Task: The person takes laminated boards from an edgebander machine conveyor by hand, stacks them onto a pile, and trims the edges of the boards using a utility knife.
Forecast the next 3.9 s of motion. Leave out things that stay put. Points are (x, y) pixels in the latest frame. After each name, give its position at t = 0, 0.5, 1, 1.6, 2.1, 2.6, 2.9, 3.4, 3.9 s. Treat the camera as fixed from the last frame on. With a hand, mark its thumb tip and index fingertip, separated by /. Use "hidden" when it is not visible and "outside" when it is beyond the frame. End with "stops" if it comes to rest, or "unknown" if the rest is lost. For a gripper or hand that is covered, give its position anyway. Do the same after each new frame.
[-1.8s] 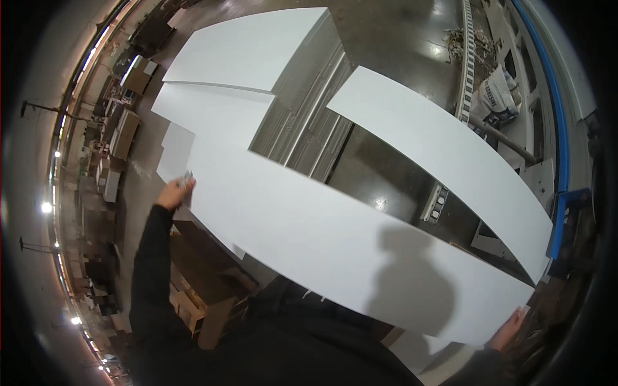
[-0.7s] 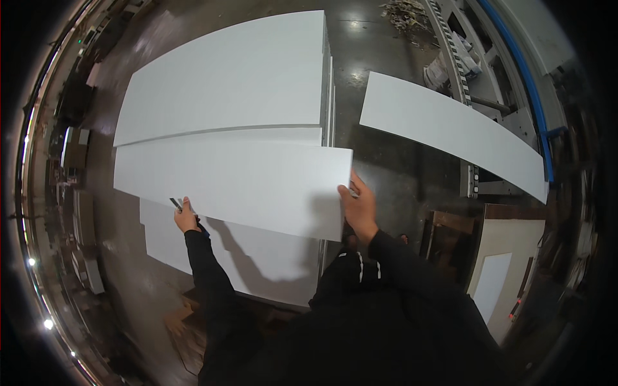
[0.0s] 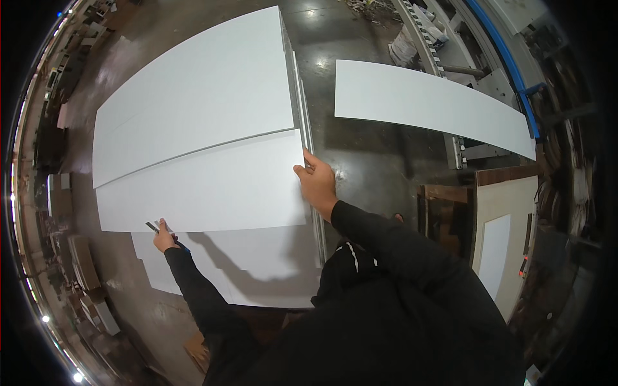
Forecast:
long white laminated board: (444, 104) (444, 104) (444, 104) (444, 104) (444, 104) (444, 104) (444, 104) (453, 120) (458, 140)
blue utility knife: (162, 234) (164, 236) (165, 236) (163, 236) (183, 235) (229, 232) (265, 232) (365, 168) (379, 162)
left hand: (161, 218)/(166, 227) (161, 215)/(165, 224) (160, 214)/(163, 221) (158, 214)/(162, 220) (177, 215)/(184, 232) (228, 216)/(233, 230) (275, 211)/(272, 219) (360, 139)/(357, 147) (377, 140)/(378, 145)
right hand: (297, 168)/(304, 151) (294, 169)/(302, 154) (293, 166)/(296, 155) (290, 170)/(294, 159) (288, 169)/(295, 157) (359, 209)/(355, 205) (439, 177)/(434, 170) (524, 151)/(531, 151) (531, 174)/(524, 173)

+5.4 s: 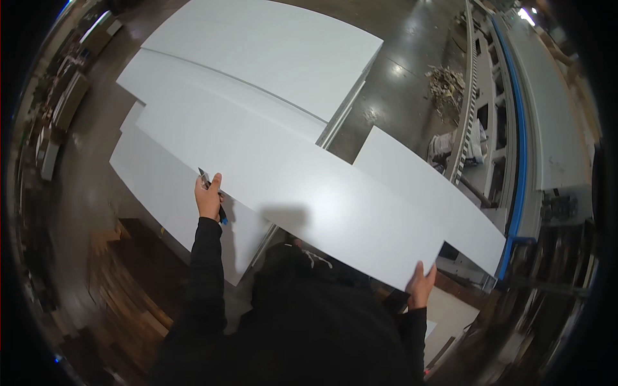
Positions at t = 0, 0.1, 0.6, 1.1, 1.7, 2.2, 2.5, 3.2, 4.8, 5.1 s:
long white laminated board: (285, 185) (276, 174) (235, 124) (218, 116) (216, 109) (214, 111) (215, 110) (204, 107) stops
long white laminated board: (439, 193) (439, 193) (439, 193) (439, 193) (439, 193) (439, 193) (439, 193) (439, 193) (429, 207) (429, 214)
blue utility knife: (213, 195) (211, 185) (199, 145) (174, 131) (172, 124) (170, 122) (170, 122) (244, 140) (415, 360) (415, 360)
left hand: (218, 174)/(214, 179) (215, 164)/(207, 164) (208, 139)/(195, 141) (182, 119)/(179, 121) (177, 113)/(174, 125) (174, 114)/(169, 126) (174, 113)/(168, 126) (218, 104)/(216, 104) (414, 206)/(414, 206) (406, 206)/(408, 205)
right hand: (421, 263)/(428, 258) (405, 252)/(418, 240) (344, 206)/(358, 191) (303, 174)/(319, 160) (300, 166)/(310, 158) (298, 166)/(307, 161) (296, 165)/(307, 157) (303, 198)/(313, 184) (390, 357)/(395, 358) (451, 325)/(454, 326)

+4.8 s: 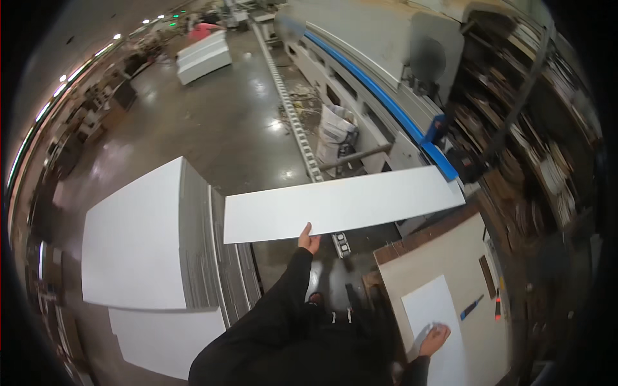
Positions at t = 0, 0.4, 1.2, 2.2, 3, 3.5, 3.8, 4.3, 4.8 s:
long white laminated board: (343, 205) (349, 209) (354, 265) (236, 305) (224, 325) (213, 328) (201, 329) (175, 329) (169, 328)
left hand: (310, 224)/(314, 223) (304, 231)/(308, 228) (350, 279)/(349, 276) (201, 333)/(208, 334) (198, 345)/(207, 355) (228, 346)/(222, 353) (220, 344)/(215, 353) (191, 343)/(190, 353) (176, 343)/(184, 350)
right hand: (437, 330)/(442, 326) (448, 257)/(453, 253) (501, 230)/(498, 232) (412, 236)/(412, 233) (352, 273)/(351, 277) (317, 318)/(325, 305) (298, 325)/(303, 309) (261, 326)/(262, 316) (240, 325)/(245, 321)

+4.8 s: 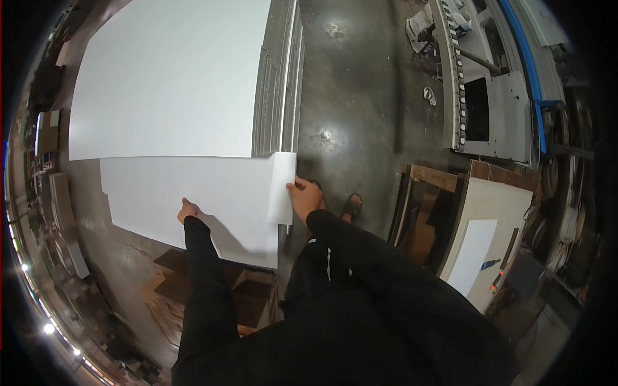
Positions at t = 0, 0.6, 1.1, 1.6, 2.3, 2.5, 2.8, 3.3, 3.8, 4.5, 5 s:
long white laminated board: (183, 181) (179, 178) (178, 177) (162, 193) (170, 183) stops
left hand: (182, 197)/(190, 205) (177, 194)/(186, 202) (177, 195)/(186, 202) (191, 207)/(199, 215) (280, 203)/(266, 212) (277, 204)/(264, 214) (274, 204)/(262, 213) (274, 203)/(263, 212) (274, 198)/(275, 203) (276, 203)/(276, 207) (271, 204)/(271, 204)
right hand: (291, 186)/(297, 179) (273, 180)/(276, 180) (272, 182)/(277, 179) (262, 190)/(268, 188) (333, 180)/(332, 177) (377, 180)/(376, 178) (409, 178)/(407, 177) (401, 162)/(400, 157) (405, 175)/(405, 169) (411, 192)/(412, 187) (411, 205)/(412, 198)

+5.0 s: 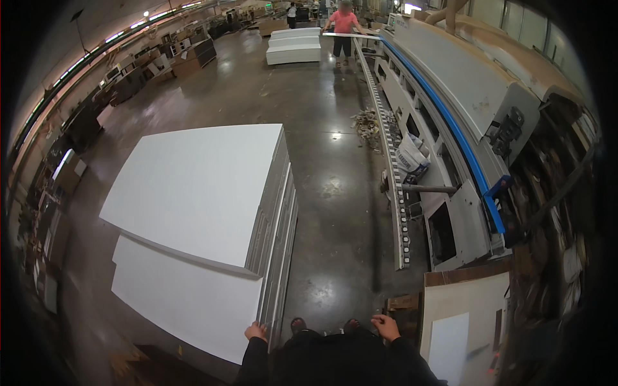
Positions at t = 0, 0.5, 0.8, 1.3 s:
left hand: (256, 321)/(256, 322) (265, 329)/(267, 330) (272, 316)/(273, 315) (266, 315)/(266, 311)
right hand: (372, 320)/(375, 316) (377, 298)/(385, 290) (428, 326)/(441, 356) (330, 367)/outside

